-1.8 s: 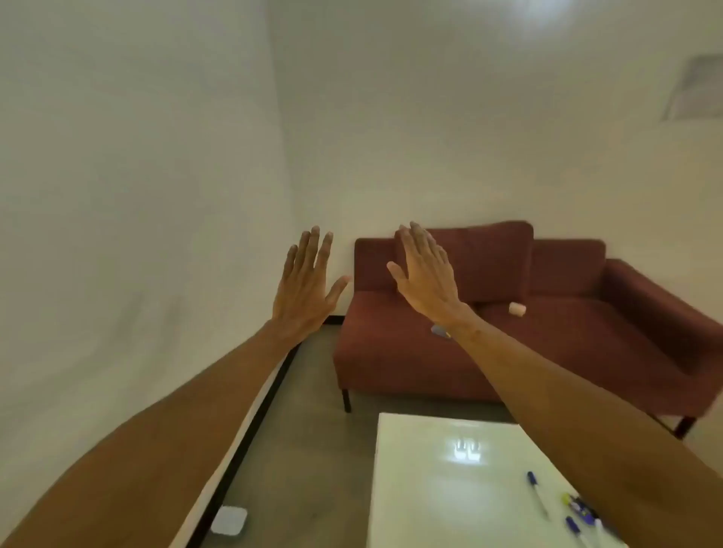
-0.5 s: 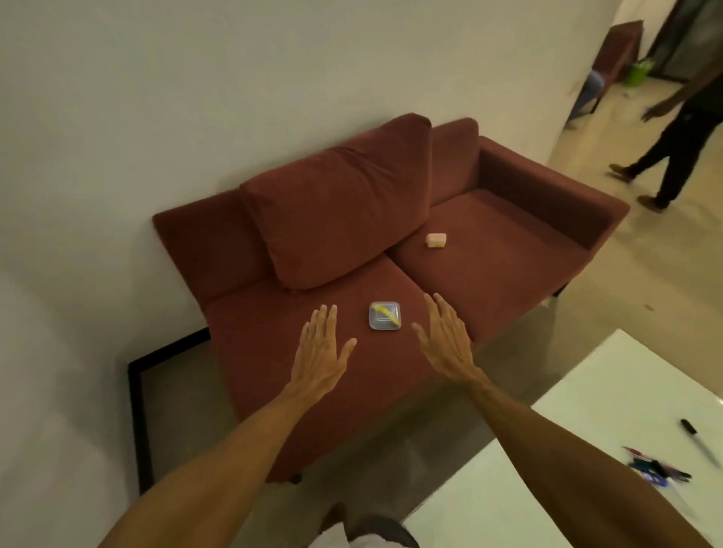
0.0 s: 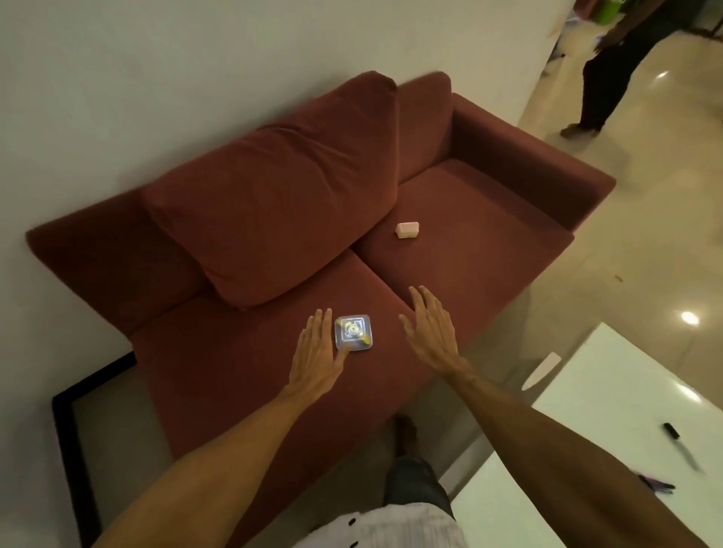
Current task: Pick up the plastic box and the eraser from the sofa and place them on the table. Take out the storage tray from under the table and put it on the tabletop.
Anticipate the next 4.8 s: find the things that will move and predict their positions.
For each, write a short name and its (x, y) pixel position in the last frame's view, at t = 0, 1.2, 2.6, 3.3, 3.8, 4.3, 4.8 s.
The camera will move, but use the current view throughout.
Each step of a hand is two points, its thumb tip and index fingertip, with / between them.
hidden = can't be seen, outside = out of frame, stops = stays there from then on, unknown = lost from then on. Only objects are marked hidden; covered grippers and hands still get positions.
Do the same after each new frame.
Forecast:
square plastic box with grey-blue lid: (354, 332) (366, 296) (458, 289) (544, 480) (538, 474) (526, 465) (529, 466)
small pink-lidded box (eraser): (408, 230) (408, 230) (492, 296) (572, 540) (555, 528) (564, 519) (564, 525)
left hand: (346, 341)/(323, 309) (385, 301)/(360, 284) (472, 298)/(453, 271) (556, 491)/(546, 462) (522, 468)/(533, 451) (510, 444)/(526, 435) (544, 524)/(563, 524)
right hand: (403, 314)/(416, 288) (408, 258)/(408, 246) (492, 306)/(497, 288) (557, 538)/(583, 545) (530, 528)/(548, 529) (550, 528)/(562, 523) outside

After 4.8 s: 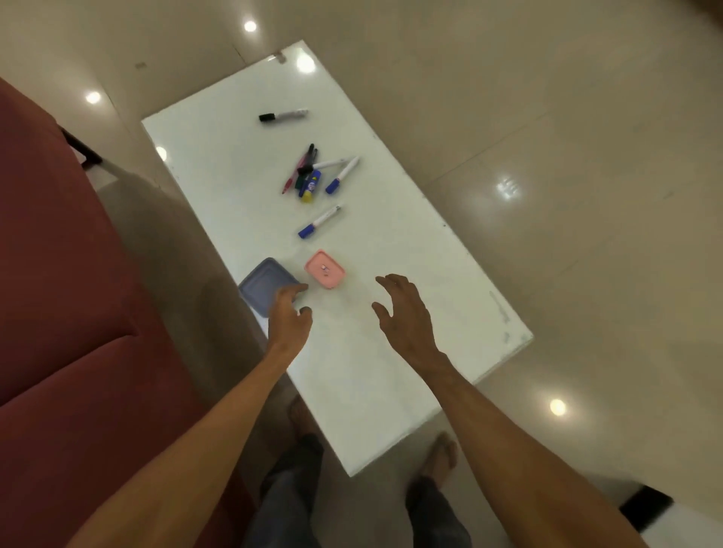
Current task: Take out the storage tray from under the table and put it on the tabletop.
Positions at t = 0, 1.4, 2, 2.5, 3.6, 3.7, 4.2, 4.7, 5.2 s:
grey perforated storage tray: hidden hidden hidden hidden (410, 304) (423, 299) (525, 276) (610, 308) (508, 308)
pink divided pen holder: hidden hidden hidden hidden (415, 334) (428, 330) (534, 310) (639, 354) (525, 363)
left hand: (303, 313)/(307, 289) (574, 298)/(541, 282) outside/(692, 370) (622, 288)/(598, 297) (450, 336)/(444, 343) (466, 332)/(459, 337) (588, 294)/(580, 296) (699, 312)/(697, 329) (608, 326)/(601, 343)
right hand: (380, 304)/(381, 279) (602, 211)/(566, 199) (686, 286)/(654, 289) (559, 223)/(542, 228) (404, 261)/(395, 261) (418, 255)/(408, 256) (518, 224)/(509, 228) (588, 236)/(572, 247) (500, 228)/(489, 235)

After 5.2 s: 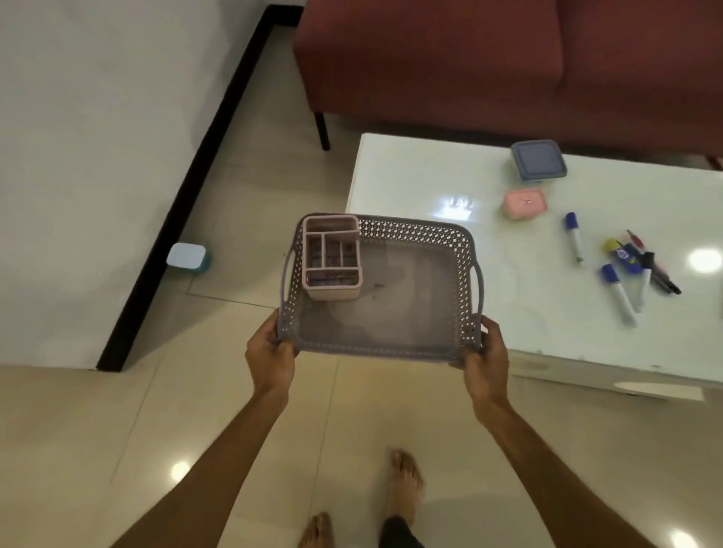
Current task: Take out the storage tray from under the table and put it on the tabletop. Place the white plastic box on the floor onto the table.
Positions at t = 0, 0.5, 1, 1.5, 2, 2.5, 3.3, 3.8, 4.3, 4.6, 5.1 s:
grey perforated storage tray: (382, 288) (440, 246) (433, 246) stops
pink divided pen holder: (332, 256) (393, 220) (398, 212) stops
teal plastic box with white lid: (189, 256) (189, 256) (189, 256) (189, 256) (189, 256) (182, 242) (231, 170) (509, 226) (578, 248) (566, 254) (566, 251)
left hand: (295, 335)/(294, 308) (368, 274)/(360, 256) (297, 231)/(292, 217) (143, 224)/(143, 217) (168, 256)/(162, 260) (174, 247)/(160, 243) (211, 158)/(200, 141) (488, 217)/(475, 187) (558, 245)/(560, 230) (549, 248)/(541, 243) (541, 149)/(522, 147)
right hand: (463, 350)/(468, 320) (509, 288)/(518, 270) (389, 228)/(389, 205) (197, 209)/(199, 198) (188, 238)/(199, 231) (194, 234)/(192, 231) (249, 178)/(249, 159) (545, 248)/(545, 225) (609, 274)/(606, 256) (591, 273)/(591, 261) (576, 157)/(582, 152)

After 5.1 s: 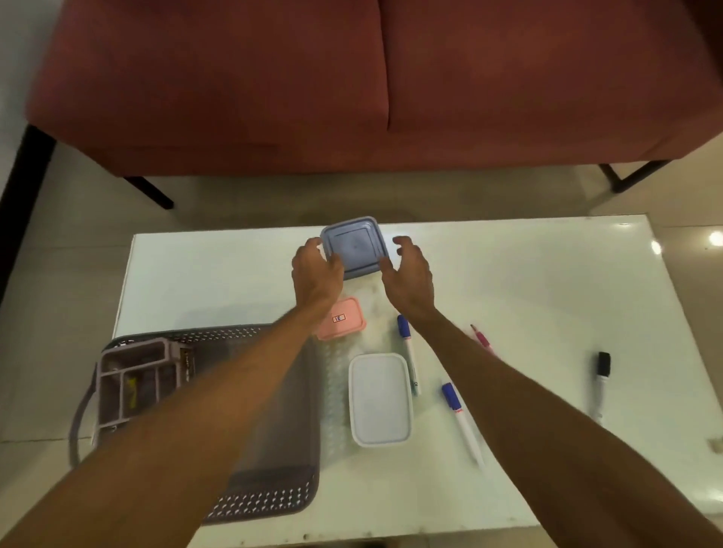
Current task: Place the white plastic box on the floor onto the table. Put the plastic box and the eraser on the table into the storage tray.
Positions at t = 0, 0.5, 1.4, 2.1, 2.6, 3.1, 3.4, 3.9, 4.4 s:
square plastic box with grey-blue lid: (355, 246) (345, 254) (270, 368) stops
small pink-lidded box (eraser): (340, 319) (340, 319) (340, 319) (339, 316) (341, 304) (212, 408) (151, 493) (124, 486) (122, 487)
left hand: (336, 252)/(320, 245) (320, 259)/(307, 247) (238, 382)/(237, 360) (318, 310)/(313, 292) (320, 298)/(318, 292) (177, 414)/(169, 387) (115, 503)/(108, 481) (92, 506)/(107, 471) (237, 451)/(240, 423)
right hand: (381, 257)/(395, 241) (369, 259)/(375, 246) (289, 406)/(286, 399) (349, 322)/(360, 301) (355, 301)/(359, 289) (226, 407)/(236, 385) (171, 490)/(179, 474) (155, 484)/(160, 468) (296, 437)/(290, 420)

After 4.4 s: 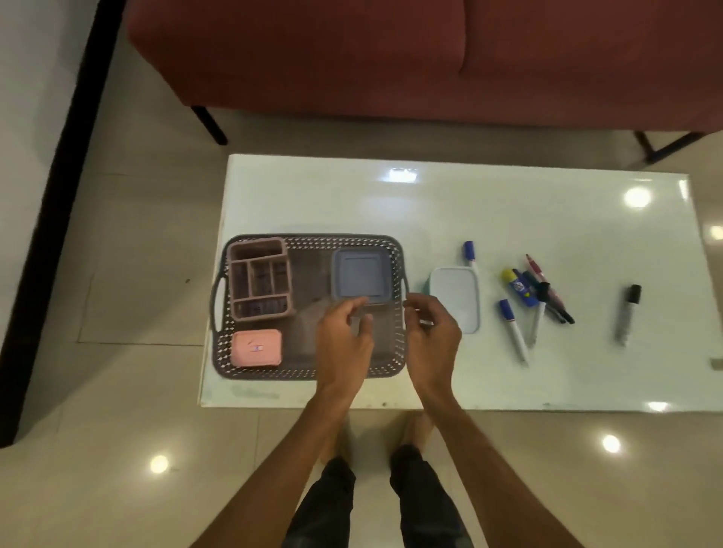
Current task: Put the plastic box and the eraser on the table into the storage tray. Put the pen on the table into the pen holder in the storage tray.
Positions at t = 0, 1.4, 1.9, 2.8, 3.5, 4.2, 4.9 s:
teal plastic box with white lid: (454, 297) (397, 305) (356, 337) (358, 338) stops
left hand: (367, 315)/(366, 296) (391, 326)/(371, 305) (344, 355)/(338, 364) (341, 337)/(327, 316) (231, 300)/(227, 288) (326, 286)/(322, 271) (481, 271)/(462, 259)
right hand: (411, 309)/(406, 296) (430, 295)/(421, 282) (374, 315)/(362, 313) (376, 347)/(378, 305) (274, 307)/(276, 291) (398, 269)/(402, 255) (514, 329)/(513, 315)

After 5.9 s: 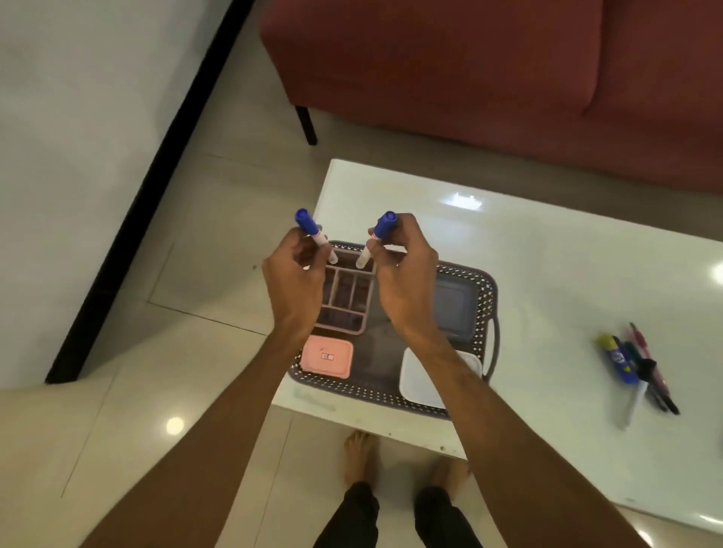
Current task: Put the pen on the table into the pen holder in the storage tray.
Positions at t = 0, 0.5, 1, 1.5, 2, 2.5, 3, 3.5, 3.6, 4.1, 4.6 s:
white marker with blue cap: (375, 240) (360, 250) (343, 255) stops
white marker with black cap: (638, 391) (638, 391) (638, 391) (638, 391) (638, 391) (645, 391) (631, 372) (358, 338) (326, 327) (308, 318) (307, 319)
white marker with black cap: outside outside outside outside outside outside (713, 375) (428, 333) (400, 324) (358, 317) (351, 329)
left hand: (330, 247)/(321, 233) (327, 255)/(319, 248) (374, 273)/(359, 248) (617, 367)/(622, 346) (668, 407)/(637, 393) (659, 406)/(638, 395) (652, 386)/(631, 364) (371, 352)/(363, 334) (338, 341)/(329, 324) (321, 317)/(314, 309) (321, 323)/(291, 300)
right hand: (370, 243)/(380, 230) (358, 263)/(362, 247) (418, 279)/(425, 255) (659, 382)/(668, 366) outside outside (708, 385)/(721, 378) (417, 348)/(423, 326) (387, 336)/(393, 316) (353, 328)/(355, 311) (347, 338)/(364, 300)

